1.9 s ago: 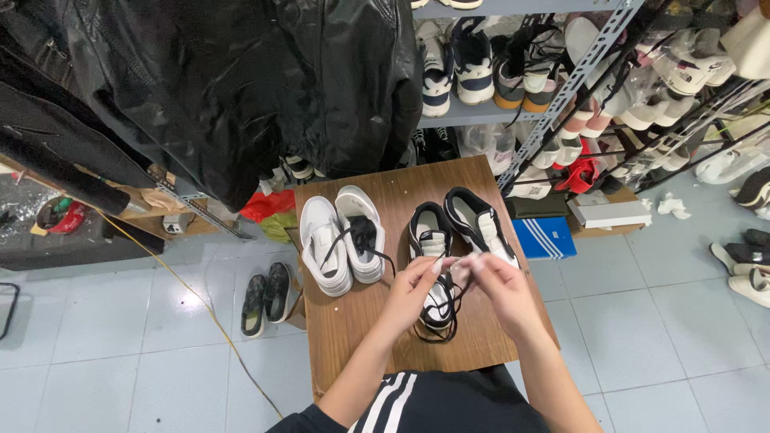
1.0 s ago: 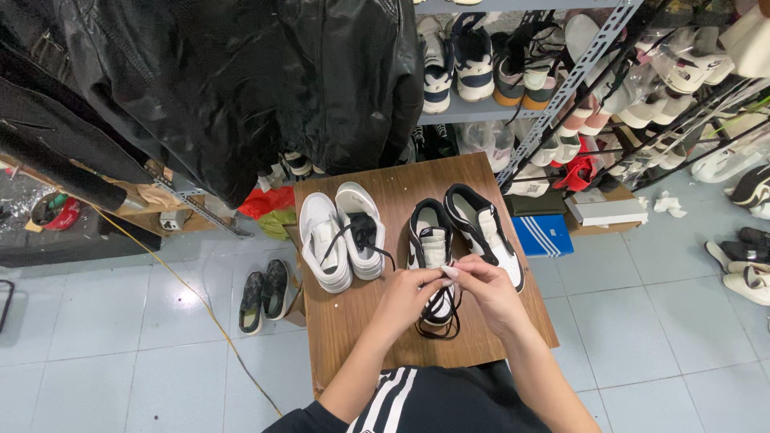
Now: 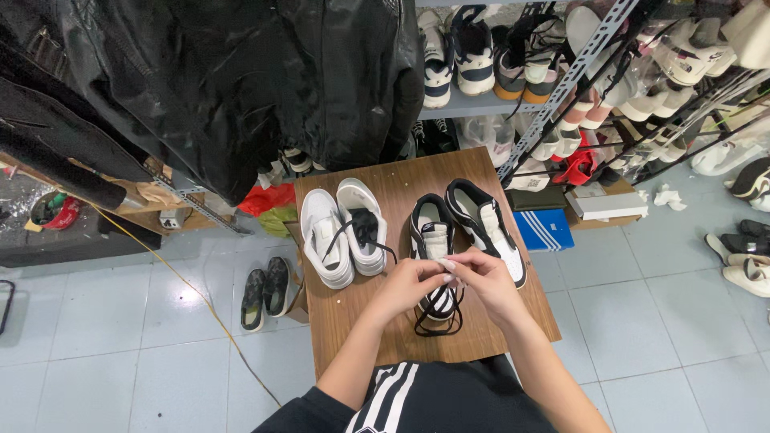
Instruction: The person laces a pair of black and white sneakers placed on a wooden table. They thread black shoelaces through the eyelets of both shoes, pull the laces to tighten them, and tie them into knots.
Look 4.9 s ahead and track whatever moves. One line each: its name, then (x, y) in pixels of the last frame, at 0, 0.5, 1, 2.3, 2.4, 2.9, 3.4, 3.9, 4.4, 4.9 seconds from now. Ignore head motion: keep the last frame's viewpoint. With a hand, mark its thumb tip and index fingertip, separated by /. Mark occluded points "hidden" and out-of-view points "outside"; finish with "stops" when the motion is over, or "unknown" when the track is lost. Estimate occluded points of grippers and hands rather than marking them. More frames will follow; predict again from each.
black and white sneaker: (434, 253) (433, 260) (433, 260) (436, 272) (437, 271) (441, 271) (437, 269) (442, 268) (441, 269) (446, 265)
black shoelace: (443, 301) (442, 250) (446, 244) (425, 191) (412, 192) (420, 218) (425, 237) (522, 261) (524, 270) (467, 283)
left hand: (447, 279)/(450, 277) (431, 177)/(438, 178) (459, 176)/(466, 183) (472, 64)/(467, 62) (457, 130)/(454, 129) unknown
right hand: (453, 265)/(445, 258) (464, 301)/(462, 298) (442, 312)/(451, 305) (451, 323)/(457, 318) (449, 322)/(456, 318) (447, 297)/(455, 293) (443, 276)/(443, 281) (645, 223)/(631, 237) (668, 230)/(668, 251) (524, 270)/(525, 249)

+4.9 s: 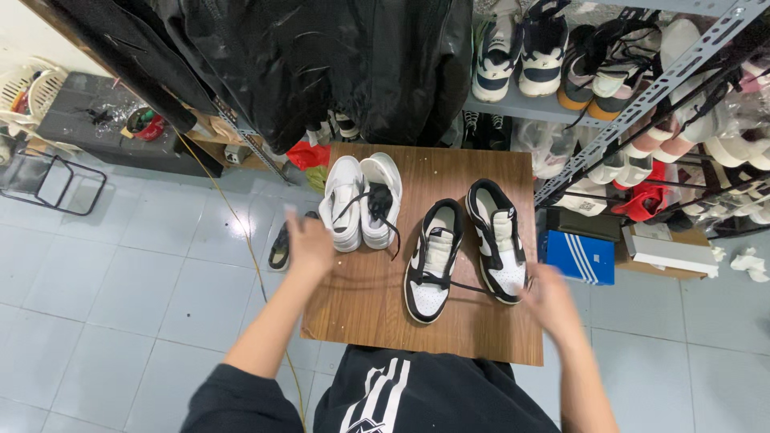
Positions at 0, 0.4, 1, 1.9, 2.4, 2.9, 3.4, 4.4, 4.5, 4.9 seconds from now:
black shoelace: (455, 284) (432, 281) (435, 278) (471, 268) (425, 284) (404, 283) (378, 285) (373, 287) stops
left hand: (335, 258)/(326, 238) (421, 263)/(418, 272) (419, 268)/(415, 273) (438, 250)/(444, 262) (350, 266)/(359, 285) (345, 278)/(340, 288) (442, 279)/(449, 271) (446, 281)/(449, 275) (445, 283)/(448, 275) (444, 273)/(446, 273)
right hand: (518, 289)/(528, 268) (448, 283)/(455, 290) (459, 275)/(462, 281) (501, 280)/(515, 288) (500, 284)/(488, 280) (466, 279)/(466, 277) (468, 282)/(466, 279) (461, 278)/(468, 266) (460, 279)/(467, 266) (458, 278)/(458, 263)

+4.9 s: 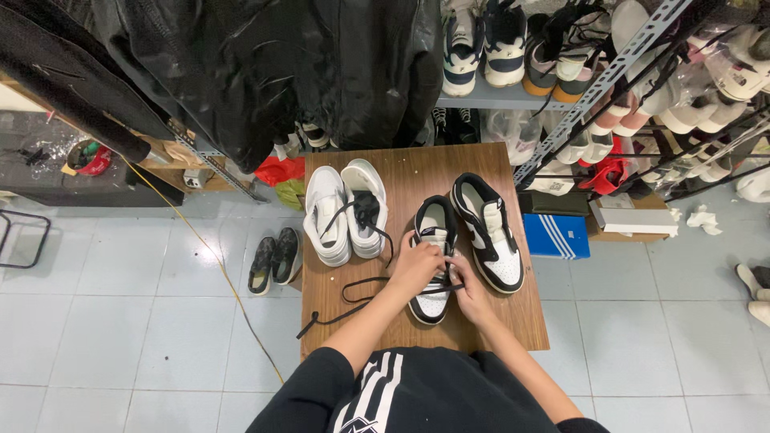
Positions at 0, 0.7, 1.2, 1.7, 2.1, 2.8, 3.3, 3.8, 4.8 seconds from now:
black and white sneaker: (434, 259) (429, 247) stops
black shoelace: (367, 297) (403, 250) (413, 253) (411, 249) (445, 258) (404, 253) (392, 244) (411, 266) (403, 292)
left hand: (438, 271)/(440, 271) (279, 187)/(271, 185) (385, 236)/(382, 223) (376, 220)/(378, 225) (405, 273)/(400, 259) (315, 228)/(311, 215) (295, 221)/(292, 204) (397, 259)/(401, 250) (408, 257)/(407, 253)
right hand: (453, 275)/(450, 260) (458, 253)/(452, 246) (453, 266)/(449, 245) (439, 269)/(448, 250) (528, 221)/(514, 238) (487, 274)/(493, 249) (446, 268)/(449, 274) (452, 287)/(438, 299) (423, 261)/(430, 260)

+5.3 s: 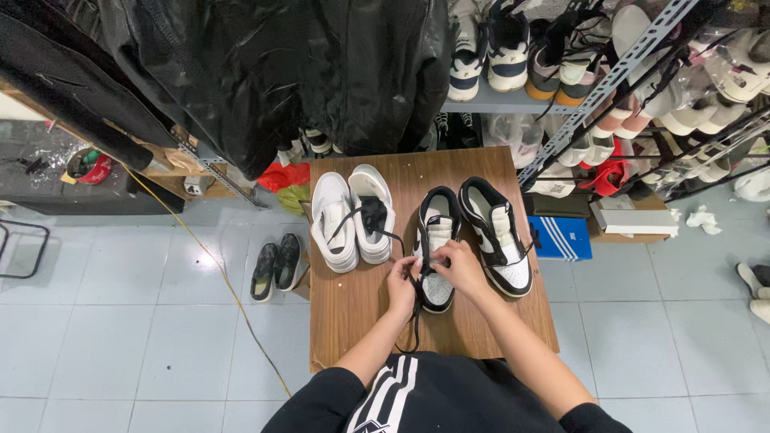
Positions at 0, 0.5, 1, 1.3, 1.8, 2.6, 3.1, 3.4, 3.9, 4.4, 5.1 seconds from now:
black shoelace: (417, 295) (417, 296) (417, 294) (417, 293) (420, 293) (511, 263) (458, 265) (444, 264) (459, 258) (467, 270) (445, 264)
left hand: (419, 262)/(417, 260) (426, 260)/(420, 255) (424, 257)/(428, 249) (430, 263)/(430, 250) (436, 259)/(435, 249) (429, 258)/(434, 251) (433, 290)/(435, 252) (434, 290)/(434, 250) (436, 289)/(435, 250) (444, 285)/(443, 250) (349, 233)/(354, 230)
right hand: (436, 268)/(434, 258) (436, 267)/(436, 260) (435, 265)/(436, 260) (436, 266)/(437, 258) (440, 264)/(439, 255) (742, 263)/(749, 268) (475, 263)/(474, 253) (448, 263)/(449, 256) (480, 248)/(484, 244) (461, 300)/(469, 295) (485, 295)/(488, 303)

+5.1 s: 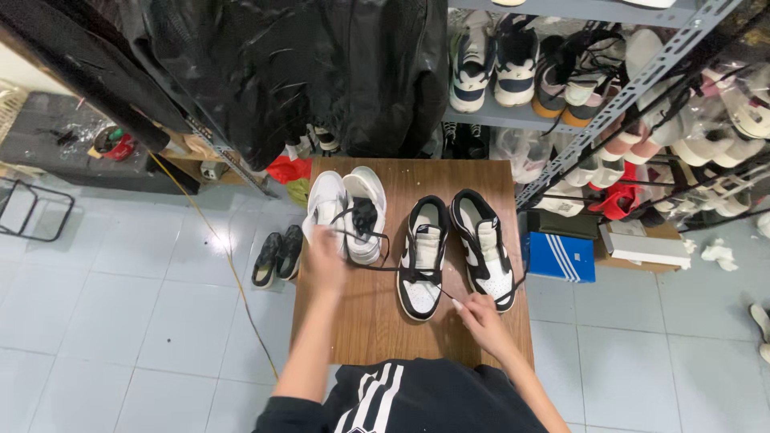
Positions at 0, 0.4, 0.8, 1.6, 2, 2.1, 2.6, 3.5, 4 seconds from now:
black shoelace: (421, 273) (395, 259) (447, 273) (422, 279) (416, 279) (416, 279) (416, 278) (432, 282) (431, 282)
left hand: (329, 232)/(334, 230) (250, 205)/(258, 222) (438, 268)/(437, 264) (374, 279)/(380, 293) (366, 298)/(366, 312) (366, 300)/(364, 314) (374, 287)/(370, 281) (436, 272)/(438, 266) (436, 268)/(435, 264)
right hand: (459, 308)/(462, 316) (487, 293)/(489, 299) (510, 279)/(509, 290) (479, 276)/(475, 271) (457, 271)/(457, 269) (455, 270)/(455, 268) (453, 271)/(455, 265) (451, 271)/(457, 261) (448, 274)/(443, 257)

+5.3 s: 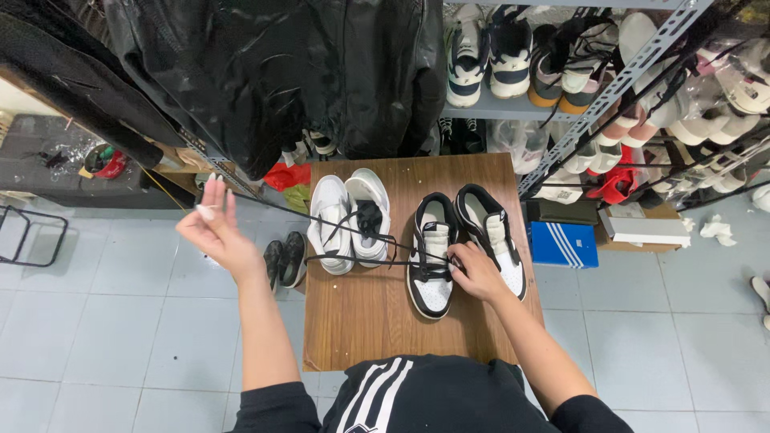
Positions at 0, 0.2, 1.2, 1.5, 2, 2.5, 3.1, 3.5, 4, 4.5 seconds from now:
black shoelace: (385, 244) (385, 242) (414, 259) (391, 251) (413, 261) (403, 295) (403, 292) (411, 296) (413, 294) (423, 291)
left hand: (208, 210)/(212, 210) (215, 206)/(218, 203) (354, 233)/(353, 225) (302, 215)/(298, 200) (367, 238)/(369, 226) (398, 259)/(402, 249) (407, 258)/(407, 250) (408, 262)/(408, 256) (413, 258)/(412, 251) (421, 258)/(425, 249)
right hand: (450, 268)/(451, 256) (443, 262)/(451, 258) (435, 318)/(452, 298) (434, 291)/(445, 273) (455, 293)/(456, 303) (402, 350)/(407, 354) (404, 316)/(412, 313) (430, 266)/(429, 260) (422, 266)/(422, 259) (448, 262)/(450, 258)

